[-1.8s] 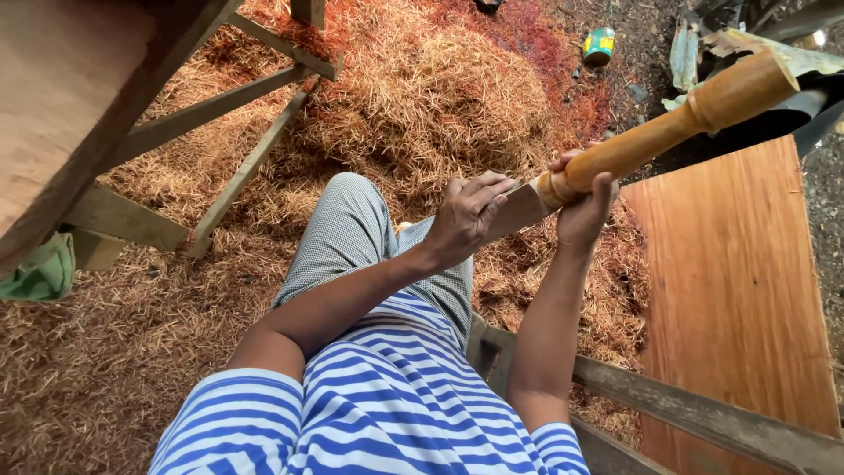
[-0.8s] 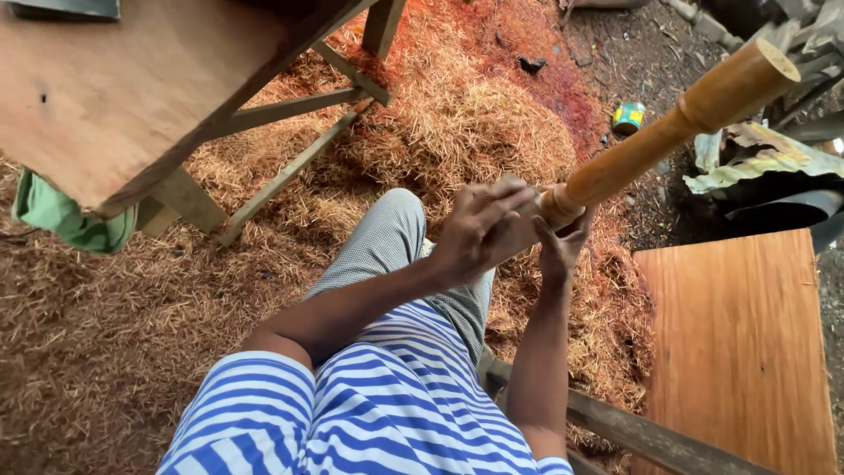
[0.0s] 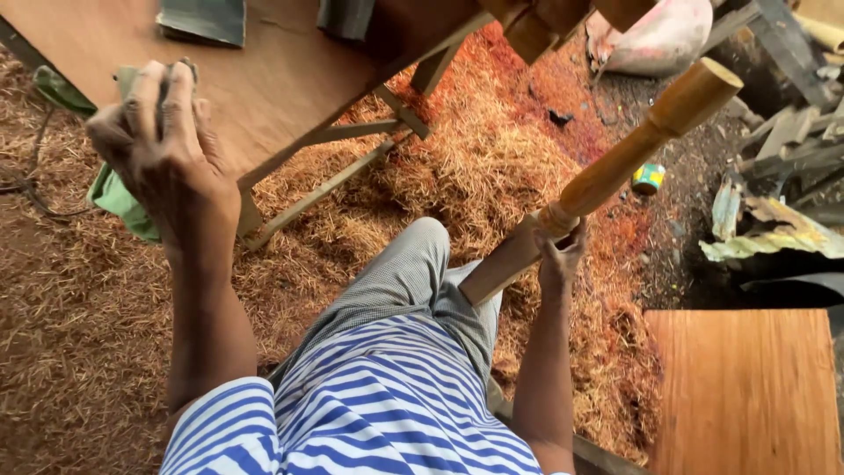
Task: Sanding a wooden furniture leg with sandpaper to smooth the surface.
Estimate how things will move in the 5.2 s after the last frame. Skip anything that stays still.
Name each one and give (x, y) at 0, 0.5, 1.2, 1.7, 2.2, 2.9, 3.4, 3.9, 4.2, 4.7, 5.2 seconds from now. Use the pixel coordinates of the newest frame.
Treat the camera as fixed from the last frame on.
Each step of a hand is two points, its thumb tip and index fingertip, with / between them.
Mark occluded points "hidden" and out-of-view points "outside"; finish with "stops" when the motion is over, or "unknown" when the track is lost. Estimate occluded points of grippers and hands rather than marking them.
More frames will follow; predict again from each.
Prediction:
turned wooden furniture leg: (585, 193) (565, 173) (524, 141) (415, 151) (307, 191) (290, 186) (282, 189) (285, 197) stops
small dark sandpaper piece: (153, 82) (148, 74) (131, 64) (104, 95) (98, 84) (250, 135) (233, 102) (215, 80) (233, 110) (249, 112) (256, 171)
left hand: (191, 105)/(172, 72) (176, 97)/(167, 74) (163, 84)/(146, 55) (160, 108)/(121, 66) (150, 102)/(105, 51) (279, 171)/(265, 123) (257, 156)/(242, 99) (252, 125)/(225, 68) (270, 159)/(248, 107) (270, 157)/(257, 107) (285, 205)/(274, 162)
right hand: (536, 231)/(574, 199) (518, 215)/(548, 184) (484, 191)/(502, 154) (404, 205)/(421, 157) (295, 255)/(307, 202) (268, 251)/(295, 184) (260, 257)/(282, 180) (263, 269)/(294, 196) (276, 280)/(308, 199) (274, 271)/(305, 208) (271, 280)/(304, 211)

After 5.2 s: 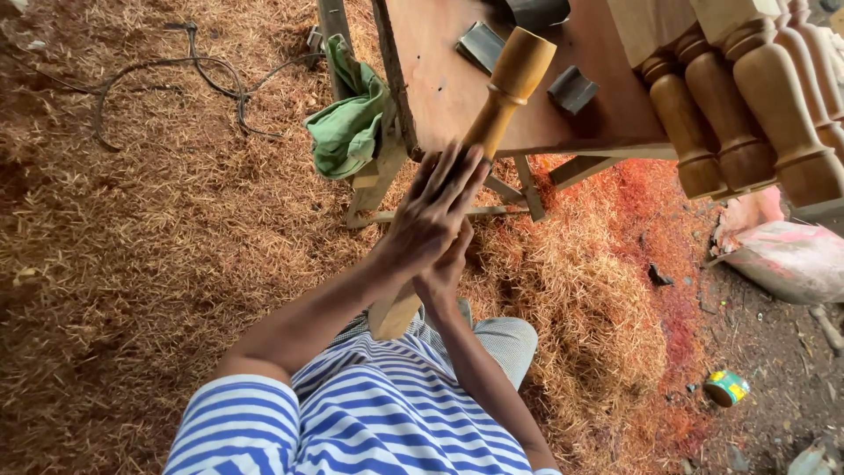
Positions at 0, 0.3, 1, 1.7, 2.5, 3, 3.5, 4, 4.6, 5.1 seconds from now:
small dark sandpaper piece: (464, 162) (476, 138) (465, 165) (464, 165) (460, 189) (469, 186) (491, 121) (505, 112) (505, 113) (475, 164)
left hand: (461, 196)/(484, 162) (464, 174)/(491, 140) (452, 205)/(479, 166) (456, 201)/(478, 165) (449, 223)/(473, 188) (459, 223)/(483, 187) (481, 159)/(509, 123) (494, 151)/(521, 115) (486, 154)/(522, 122) (458, 209)/(496, 170)
right hand: (406, 245)/(456, 212) (406, 243)/(457, 214) (409, 244)/(457, 212) (413, 242)/(459, 210) (416, 242)/(457, 207) (432, 237)/(459, 204) (425, 247)/(438, 201) (420, 248)/(421, 216) (419, 248)/(433, 209) (426, 243)/(452, 205)

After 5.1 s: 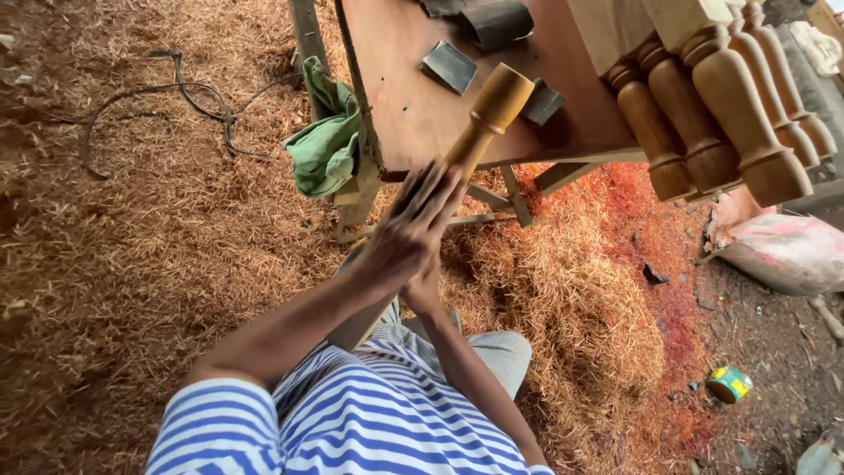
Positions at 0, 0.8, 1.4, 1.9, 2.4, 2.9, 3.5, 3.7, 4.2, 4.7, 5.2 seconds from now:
turned wooden furniture leg: (429, 208) (430, 210) (432, 214) (436, 205) (433, 207) (420, 202) (420, 203) (422, 198) (420, 202) (405, 214) (400, 216)
small dark sandpaper piece: (440, 178) (469, 133) (458, 149) (458, 151) (430, 190) (412, 186) (426, 144) (432, 138) (419, 171) (395, 218) (403, 122)
left hand: (428, 223)/(460, 183) (456, 176)/(486, 137) (440, 185)/(470, 147) (450, 192)/(472, 150) (424, 226)/(447, 191) (422, 231)/(432, 189) (433, 184)/(444, 146) (444, 180)/(449, 138) (437, 230)/(438, 175) (405, 256)/(409, 219) (410, 160)/(420, 124)
right hand: (401, 257)/(427, 217) (382, 256)/(427, 216) (390, 258)/(423, 221) (420, 261)/(412, 207) (410, 259)/(415, 216) (392, 254)/(399, 220) (386, 264)/(425, 218) (393, 262)/(415, 208) (398, 278)/(411, 228) (380, 272)/(396, 229) (364, 262)/(393, 231)

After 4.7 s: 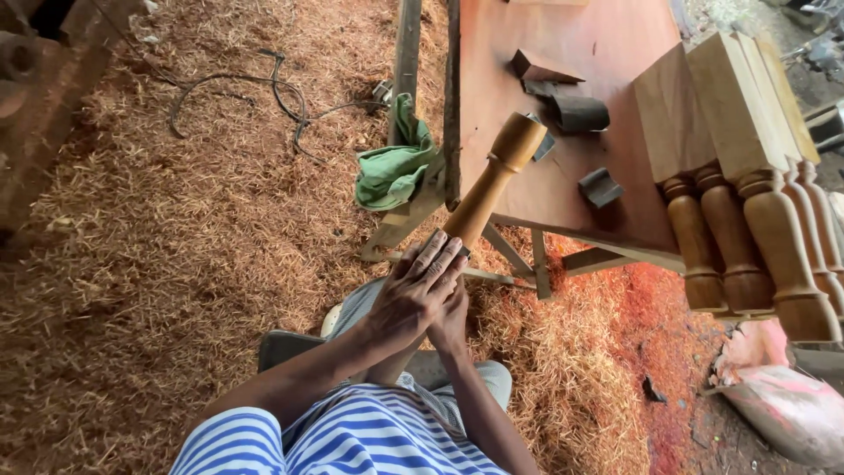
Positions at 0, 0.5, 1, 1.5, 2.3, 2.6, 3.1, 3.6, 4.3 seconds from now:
small dark sandpaper piece: (447, 251) (481, 171) (440, 253) (455, 222) (438, 255) (458, 216) (430, 271) (462, 216) (465, 219)
left hand: (445, 288)/(460, 255) (475, 204)/(497, 176) (445, 291)/(453, 255) (453, 263)/(467, 229) (438, 292)/(450, 258) (452, 253)/(477, 221) (433, 301)/(447, 271) (453, 261)/(476, 221) (466, 255)/(484, 220)

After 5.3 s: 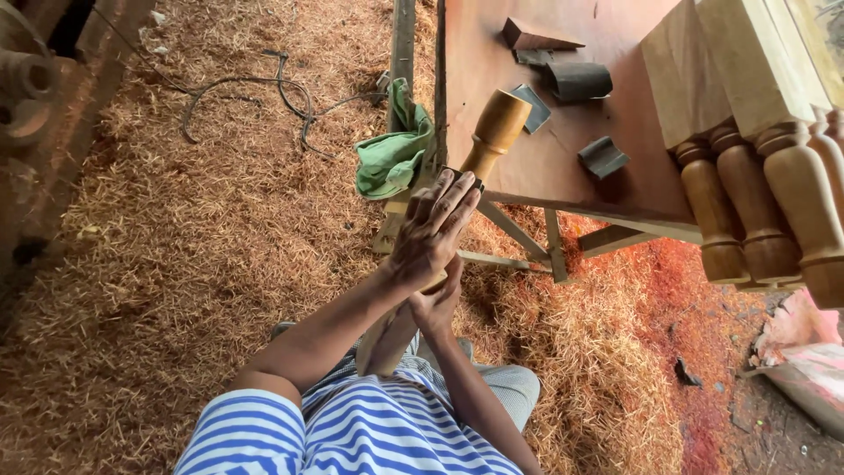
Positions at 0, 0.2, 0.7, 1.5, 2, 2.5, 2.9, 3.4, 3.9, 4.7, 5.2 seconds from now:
small dark sandpaper piece: (460, 186) (457, 198) (453, 218) (455, 216) (465, 192) (464, 195) (449, 227) (476, 171) (466, 189) (480, 169) (482, 161)
left hand: (464, 220)/(475, 189) (458, 239)/(473, 204) (453, 264)/(467, 226) (458, 273)/(470, 222) (460, 235)/(479, 201) (460, 233)/(478, 204) (445, 266)/(462, 233) (469, 206)/(491, 182) (466, 222)/(485, 195) (472, 206)/(496, 177) (477, 198)/(499, 175)

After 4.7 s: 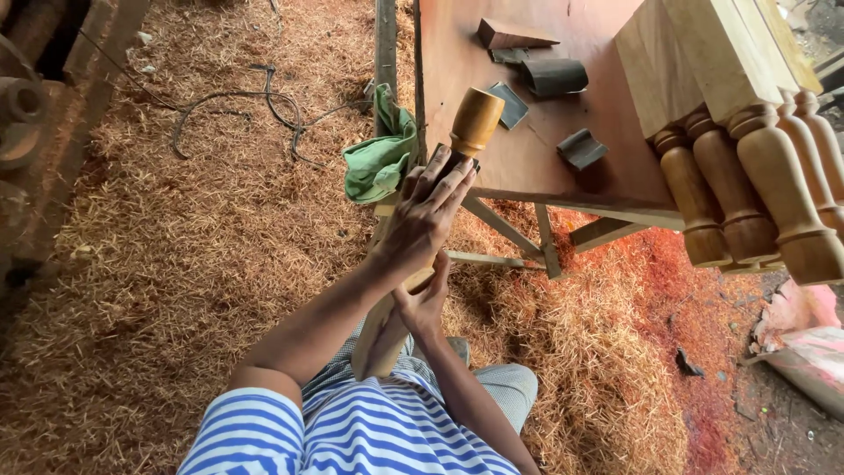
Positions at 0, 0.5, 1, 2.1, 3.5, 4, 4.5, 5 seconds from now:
small dark sandpaper piece: (456, 164) (458, 156) (435, 216) (436, 207) (426, 227) (449, 178) (464, 165) (435, 213)
left hand: (451, 200)/(472, 170) (456, 193)/(475, 169) (438, 253)/(451, 222) (434, 248)/(449, 212) (426, 257)/(443, 229) (448, 212)/(466, 184) (453, 209)/(474, 187) (439, 247)/(449, 218)
right hand: (392, 276)/(429, 247) (391, 275)/(428, 246) (391, 280)/(433, 249) (395, 281)/(435, 247) (402, 261)/(443, 233) stops

